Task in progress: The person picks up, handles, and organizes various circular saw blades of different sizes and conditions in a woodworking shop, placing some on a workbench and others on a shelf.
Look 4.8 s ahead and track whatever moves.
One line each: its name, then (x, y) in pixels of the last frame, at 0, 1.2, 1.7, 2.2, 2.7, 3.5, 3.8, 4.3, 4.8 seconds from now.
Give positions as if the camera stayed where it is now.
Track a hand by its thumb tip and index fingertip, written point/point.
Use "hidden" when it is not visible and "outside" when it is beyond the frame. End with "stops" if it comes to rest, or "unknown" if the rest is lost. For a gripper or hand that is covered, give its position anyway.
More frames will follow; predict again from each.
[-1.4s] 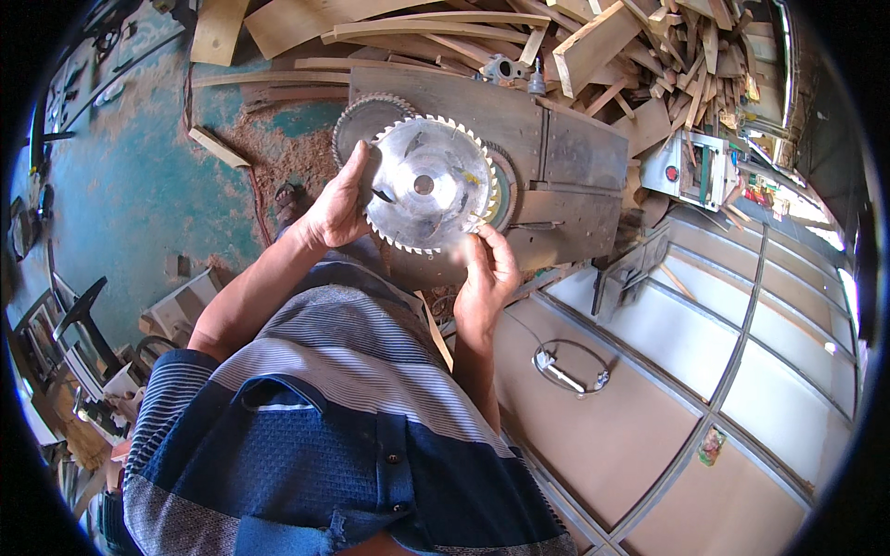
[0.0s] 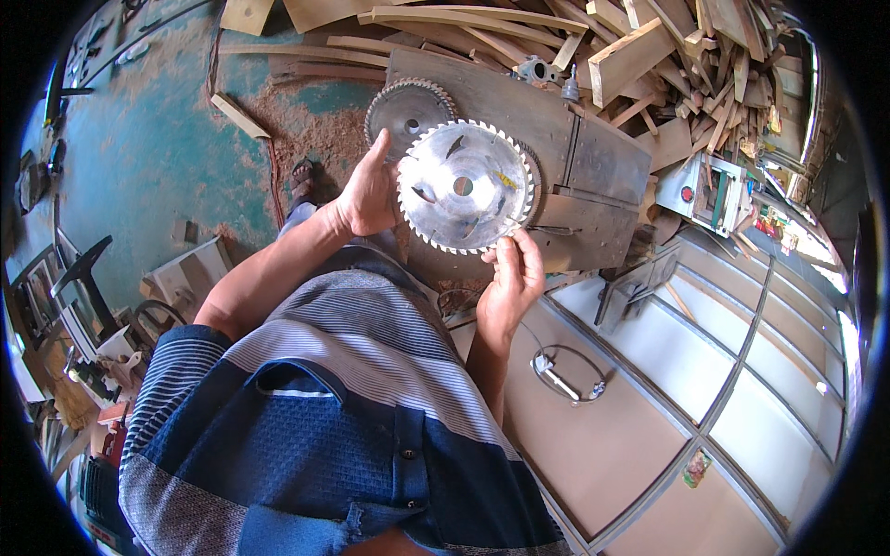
small shiny slotted saw blade: (463, 186) (500, 203) (492, 208) (490, 207) (487, 207) (480, 209) (476, 211) (476, 214) (469, 214)
left hand: (383, 130)/(447, 154) (406, 143)/(421, 172) (429, 186)/(426, 204) (429, 187)/(425, 204) (424, 187)/(422, 205) (419, 187)/(419, 201) (417, 186)/(421, 197) (412, 188)/(417, 201) (408, 190)/(416, 193)
right hand: (504, 242)/(510, 227) (530, 229)/(535, 219) (527, 225)/(529, 212) (549, 224)/(534, 213) (562, 226)/(538, 213) (553, 230)/(525, 218) (548, 235)/(524, 221) (538, 233)/(516, 220) (509, 230)/(497, 227)

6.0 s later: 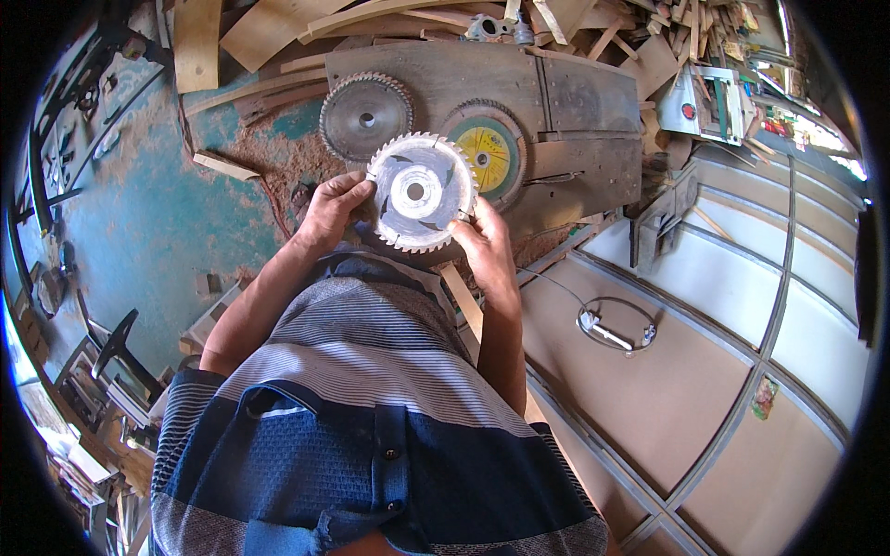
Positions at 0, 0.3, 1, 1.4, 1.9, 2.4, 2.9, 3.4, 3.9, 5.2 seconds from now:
small shiny slotted saw blade: (416, 192) (413, 199) (570, 224) (583, 186) stops
green and yellow disc: (481, 158) (481, 158) (481, 158) (481, 158) (481, 158) (487, 158) (484, 168) (590, 116) (589, 113) (604, 121)
left hand: (368, 182)/(377, 181) (359, 189)/(369, 185) (340, 204)/(344, 205) (324, 238)/(326, 239) (339, 222)/(341, 225) (341, 228)/(340, 225) (334, 232)/(333, 232) (327, 237)/(327, 239) (319, 263)/(319, 272) (312, 245)/(312, 246)
right hand: (454, 221)/(451, 197) (440, 227)/(437, 215) (561, 253)/(557, 251) (578, 207)/(572, 202) (570, 209)/(565, 217) (484, 161)/(513, 143) (493, 163)/(501, 163) (588, 146)/(585, 143) (577, 140)/(574, 140) (478, 156)/(514, 127)

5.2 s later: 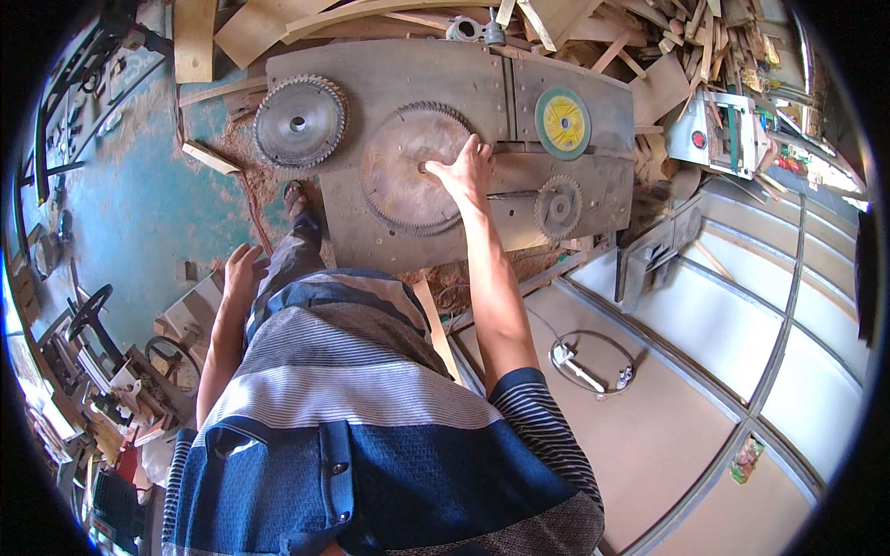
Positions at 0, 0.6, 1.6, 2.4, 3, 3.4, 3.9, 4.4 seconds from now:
large rusty saw blade: (421, 168) (425, 180) (579, 131) (567, 124) stops
small dull slotted saw blade: hidden hidden (421, 174) (421, 174) (414, 185) (401, 198) (501, 189) (563, 162)
left hand: (255, 246)/(257, 247) (263, 239)/(265, 241) (249, 264)/(250, 267) (247, 267)/(246, 272) (240, 256)/(238, 255) (238, 234)/(232, 234) (243, 241)/(238, 243) (239, 255)/(237, 257)
right hand: (430, 165)/(476, 135) (476, 161)/(483, 159) (595, 173)/(587, 162) (440, 169)/(468, 151) (422, 188)/(457, 186) (430, 206)/(429, 203) (519, 221)/(514, 218) (576, 190)/(570, 188)

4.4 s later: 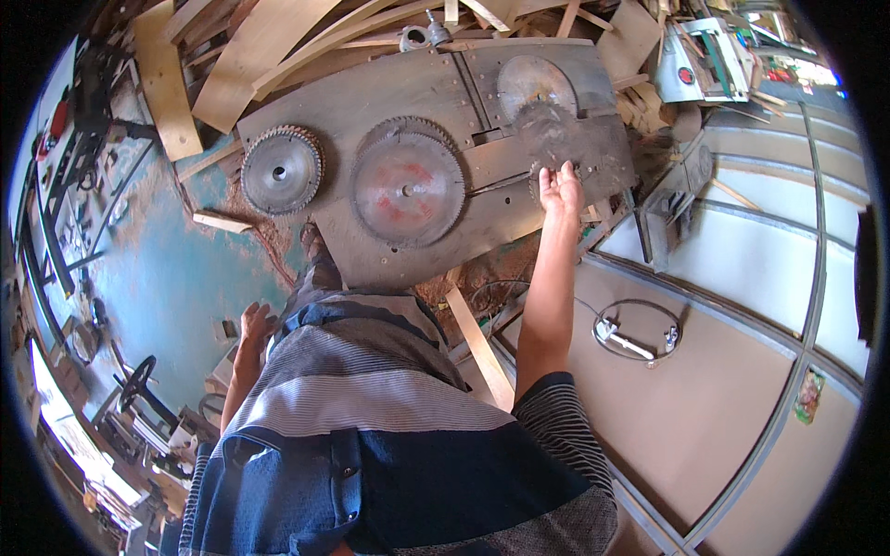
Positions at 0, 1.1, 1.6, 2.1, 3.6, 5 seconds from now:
large rusty saw blade: (537, 90) (537, 90) (537, 90) (537, 90) (540, 103) (265, 320)
small dull slotted saw blade: (547, 136) (538, 106) stops
large saw blade with red markings: (407, 190) (407, 190) (397, 189) (380, 190) hidden hidden
left hand: (266, 304)/(264, 306) (272, 284)/(263, 281) (275, 320)/(272, 326) (266, 225)/(291, 217) unknown
right hand: (568, 160)/(562, 160) (438, 192)/(467, 174) (445, 179)/(451, 180) (443, 182)/(441, 188) (583, 105)/(581, 106) (329, 246)/(324, 234)

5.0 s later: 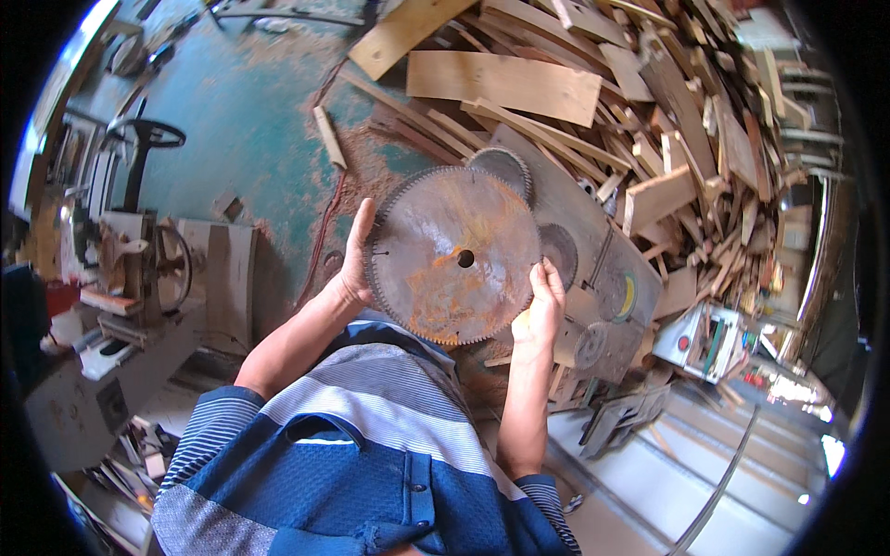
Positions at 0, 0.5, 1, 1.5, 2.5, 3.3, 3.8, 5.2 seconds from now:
large rusty saw blade: (460, 257) (430, 249) (411, 237) (254, 234) hidden (256, 97) outside hidden
large saw blade with red markings: hidden hidden hidden hidden (213, 195) (257, 107) (270, 6) outside
left hand: (355, 198)/(430, 211) (333, 212)/(406, 205) (322, 220)/(386, 197) (221, 225)/(255, 197) (262, 223)/(245, 185) (271, 83)/(268, 91) outside outside
right hand: (537, 265)/(534, 256) (518, 238)/(523, 230) (473, 213)/(476, 198) (397, 205)/(401, 183) (412, 271)/(415, 262) unknown

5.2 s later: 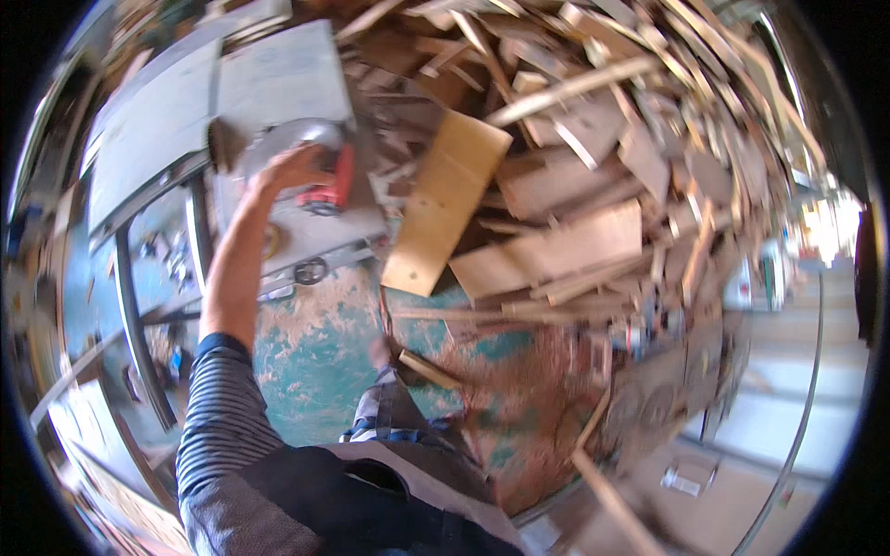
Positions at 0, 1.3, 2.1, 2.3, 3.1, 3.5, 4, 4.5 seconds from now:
left hand: (327, 180)/(318, 149) (595, 401)/(588, 398) (593, 408)/(590, 406) (593, 408)/(591, 406) (586, 425)/(581, 421) (590, 418)/(585, 414) (597, 421)/(592, 416) (616, 423)/(609, 418)

